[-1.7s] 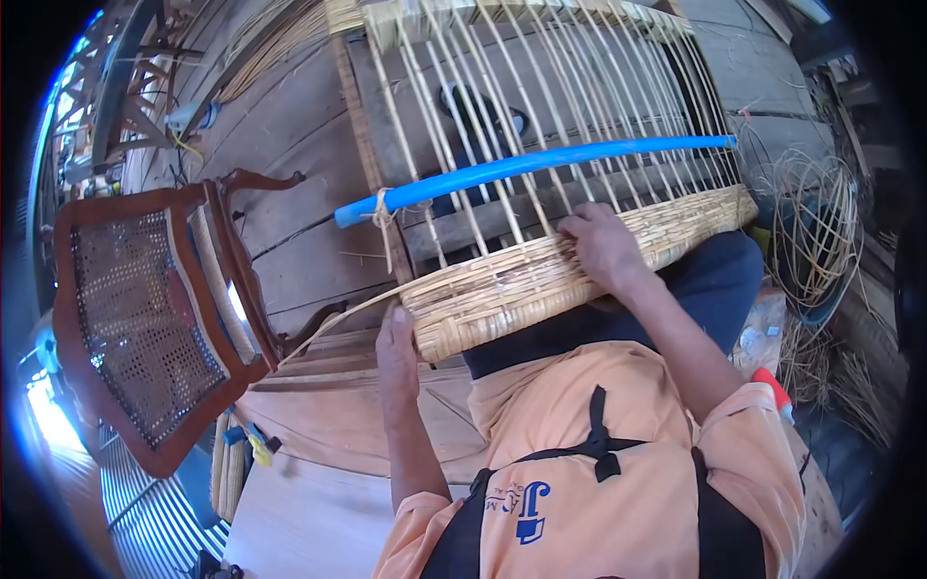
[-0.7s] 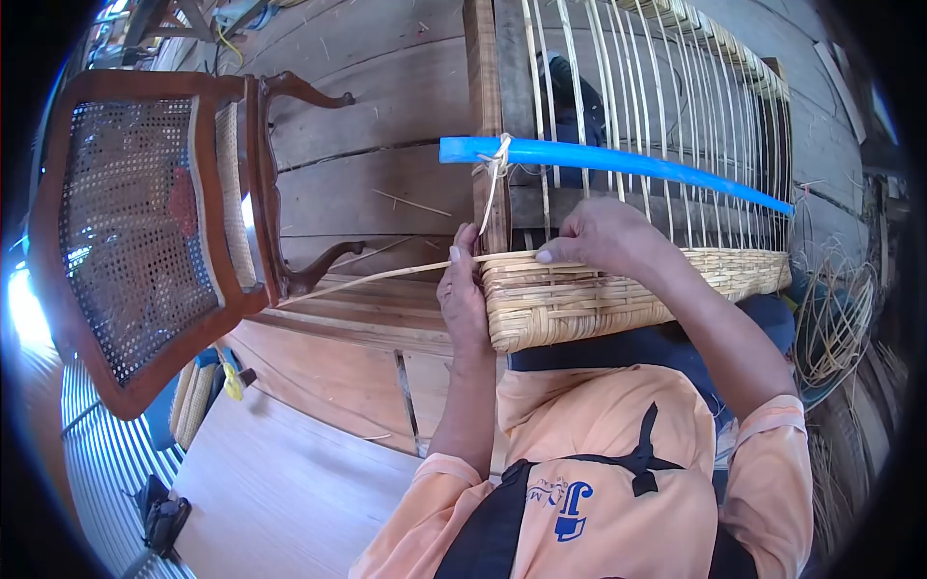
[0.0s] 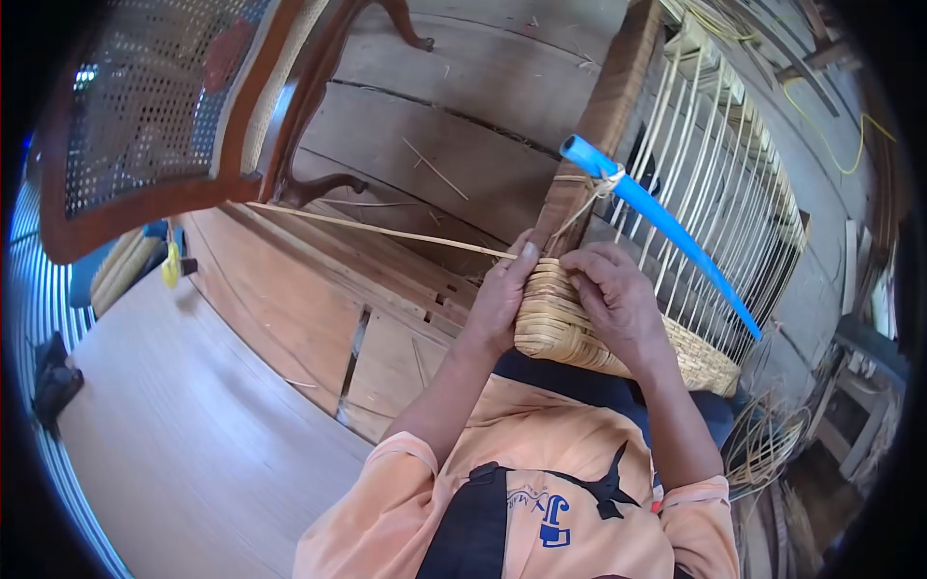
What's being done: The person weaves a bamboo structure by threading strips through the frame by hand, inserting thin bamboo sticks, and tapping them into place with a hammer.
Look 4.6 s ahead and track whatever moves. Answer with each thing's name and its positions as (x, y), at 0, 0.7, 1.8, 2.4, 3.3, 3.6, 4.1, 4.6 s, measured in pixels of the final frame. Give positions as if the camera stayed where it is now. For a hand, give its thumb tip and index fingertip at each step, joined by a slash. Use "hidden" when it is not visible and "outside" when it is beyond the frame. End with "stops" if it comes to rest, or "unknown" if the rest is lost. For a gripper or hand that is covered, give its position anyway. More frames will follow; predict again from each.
wooden frame with woven bamboo and blue pipe: (674, 210) (715, 271) (722, 251) (731, 159) (663, 101) (652, 102) (639, 90) (646, 104)
hammer with black grip: hidden hidden (636, 495) (694, 497) (756, 234) (748, 229) (735, 237) (705, 242)
long thin bamboo strip: (398, 234) (501, 230) hidden (438, 144) (414, 161) (414, 169) (406, 155) (401, 172)
left hand: (532, 242)/(543, 227) (551, 238)/(564, 238) (589, 220)/(597, 224) (556, 166)/(589, 172) (547, 166)/(578, 172) (547, 170)/(574, 171) (535, 154)/(562, 162) (534, 166)/(561, 171)
right hand: (583, 280)/(573, 262) (753, 349)/(758, 335) (627, 479)/(628, 477) (729, 468)/(728, 465) (757, 224)/(747, 269) (747, 227)/(738, 262) (727, 241)/(723, 262) (697, 248)/(687, 263)

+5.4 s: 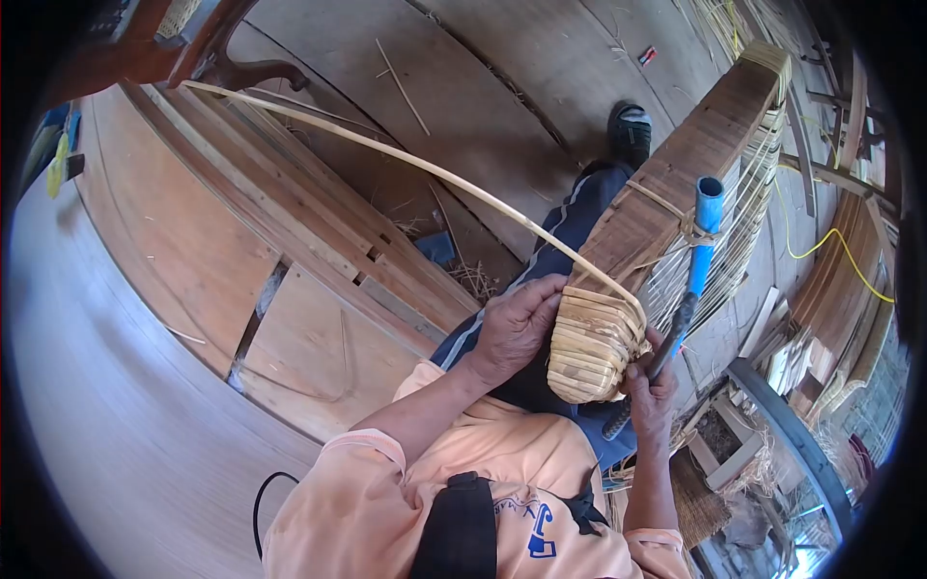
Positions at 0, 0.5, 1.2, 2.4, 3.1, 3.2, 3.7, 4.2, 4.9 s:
wooden frame with woven bamboo and blue pipe: (674, 224) (675, 221) (675, 220) (709, 251) (700, 275) (697, 283) (718, 305) (774, 388) (763, 538)
hammer with black grip: (655, 365) (657, 360) (657, 365) (676, 360) (669, 352) (655, 355) (651, 416) (705, 465) (701, 544)
long thin bamboo strip: (435, 171) (439, 181) (457, 195) (491, 178) (514, 188) (528, 192) (662, 284) hidden hidden
left hand: (559, 298)/(565, 280) (560, 297)/(565, 281) (542, 310)/(567, 285) (608, 252)/(595, 235) (593, 250)/(592, 254) (596, 248)/(592, 239) (655, 337)/(630, 310) unknown
right hand: (629, 368)/(644, 336) (628, 368)/(644, 336) (625, 371)/(643, 336) (681, 374)/(661, 375) (664, 368)/(653, 370) (662, 366)/(651, 369) (654, 407)/(639, 409) (705, 475)/(693, 466) (711, 553)/(720, 537)

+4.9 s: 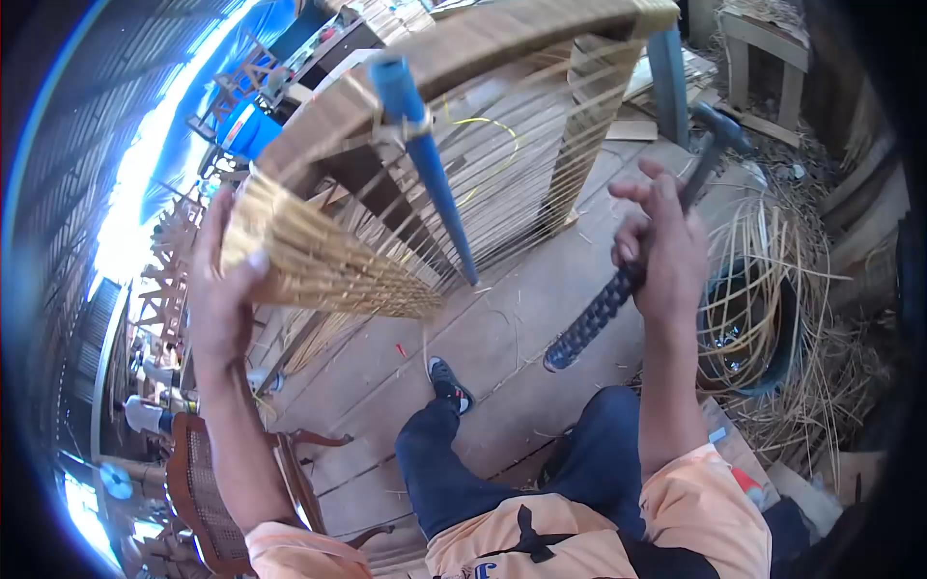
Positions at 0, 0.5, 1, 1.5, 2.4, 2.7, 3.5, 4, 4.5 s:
wooden frame with woven bamboo and blue pipe: (427, 166) (539, 331) (584, 360) (542, 368) (524, 324) (525, 323) (533, 330) (534, 328) (541, 327)
hammer with black grip: (652, 239) (626, 429) (624, 452) (595, 456) hidden hidden (657, 507) (643, 499) (646, 495)
long thin bamboo strip: hidden (355, 417) (435, 419) (404, 419) (424, 404) (435, 390) (514, 419) (526, 460) (521, 461)
left hand: (263, 256)/(232, 195) (412, 517)/(349, 462) (441, 459)/(472, 458) (402, 464)/(431, 459) (510, 454)/(546, 441) (523, 445)/(556, 443) (593, 468)/(576, 439) (588, 448)/(585, 459) (573, 447)/(579, 456)
right hand: (658, 181)/(640, 169) (642, 378)/(625, 382) (625, 426)/(624, 442) (563, 441)/(575, 434) (613, 272)/(617, 288) (616, 279)/(621, 296) (652, 502)/(655, 486) (637, 489)/(634, 488) (648, 482)/(630, 497)

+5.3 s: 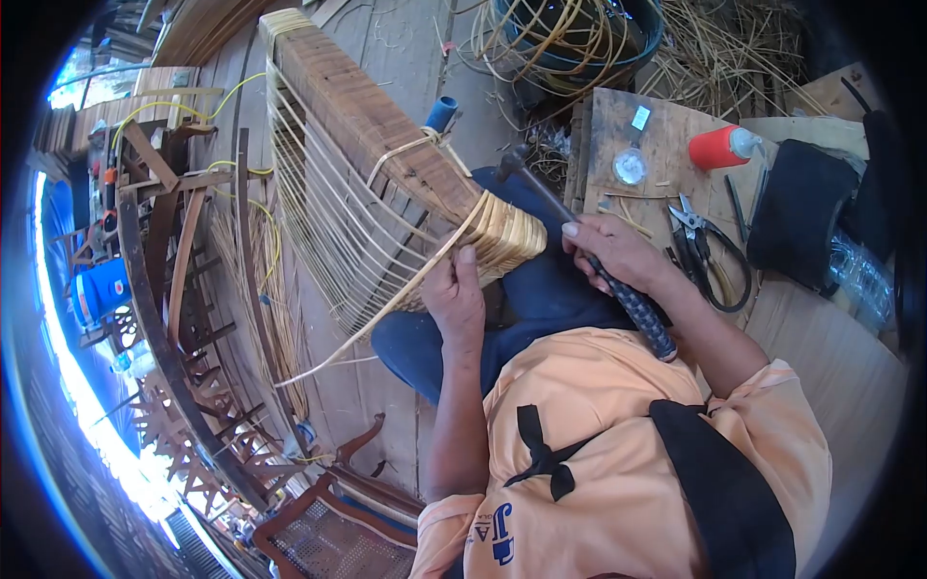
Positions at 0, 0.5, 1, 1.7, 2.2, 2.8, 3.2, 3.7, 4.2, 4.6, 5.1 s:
wooden frame with woven bamboo and blue pipe: (384, 181) (382, 181) (374, 176) (369, 185) (383, 203) stops
hammer with black grip: (591, 253) (589, 261) (625, 249) (594, 220) (599, 246) hidden hidden hidden hidden hidden hidden
long thin bamboo strip: (391, 304) (381, 271) (410, 272) (420, 299) (387, 340) (353, 350) (371, 398) (295, 404) (300, 358) (311, 357) (323, 368)
left hand: (469, 249)/(462, 238) (469, 243)/(468, 243) (440, 238)/(456, 223) (432, 276)/(450, 256) (433, 275)/(447, 256) (304, 399)/(304, 395) (298, 498)/(292, 489) (288, 401)/(279, 385) (286, 417)/(281, 412) (289, 342)/(292, 337) (304, 406)/(298, 397)
right hand: (568, 225)/(575, 257) (567, 227)/(571, 260) (611, 235)/(619, 263) (579, 200)/(580, 235) (587, 230)/(599, 254) (589, 255)/(599, 223) (318, 304)/(317, 284) (378, 428)/(374, 405) outside (309, 300)/(287, 282) (383, 11)/outside

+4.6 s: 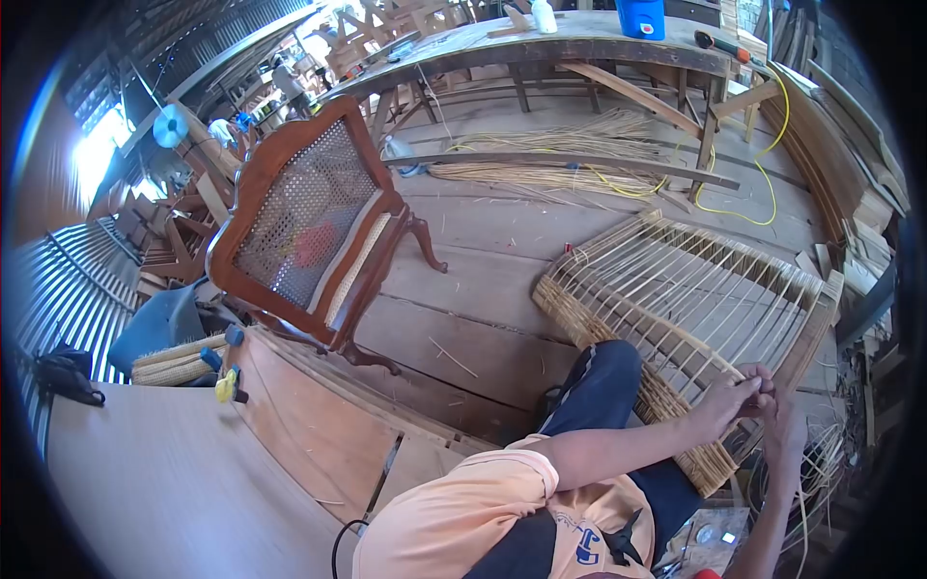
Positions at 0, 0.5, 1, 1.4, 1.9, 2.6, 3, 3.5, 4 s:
long thin bamboo strip: (717, 362) (653, 323) (669, 335) (732, 421) (751, 456) (738, 451) (726, 431) (714, 416) (716, 419)
left hand: (752, 371)/(756, 376) (642, 307)/(648, 301) (709, 345)/(714, 352) (718, 397)/(722, 404) (720, 456)/(717, 460) (718, 427)/(719, 416) (696, 428)/(702, 399) (678, 389)/(680, 377) (681, 409)/(677, 376)
right hand: (775, 405)/(782, 386) (837, 424)/(842, 424) (760, 414)/(759, 415) (754, 463)/(754, 465) (742, 487)/(740, 492) (761, 494)/(761, 489) (743, 462)/(745, 461) stops

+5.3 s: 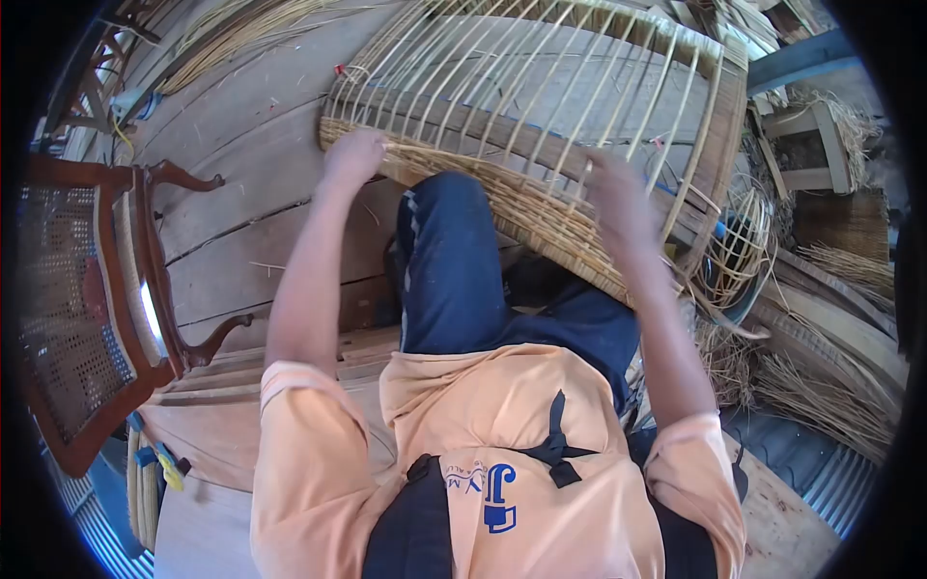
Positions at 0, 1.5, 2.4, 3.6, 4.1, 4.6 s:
long thin bamboo strip: (529, 188) (503, 169) (537, 206) (561, 226) (567, 205) (543, 216)
left hand: (385, 148)/(384, 147) (469, 143)/(460, 150) (332, 121)/(341, 121) (336, 153)/(333, 148) (397, 122)/(405, 126) (329, 127)/(333, 127)
right hand: (590, 184)/(592, 165) (524, 167)/(526, 171) (650, 341)/(642, 345) (689, 307)/(678, 301) (700, 277)/(690, 270) (694, 305)/(684, 299)

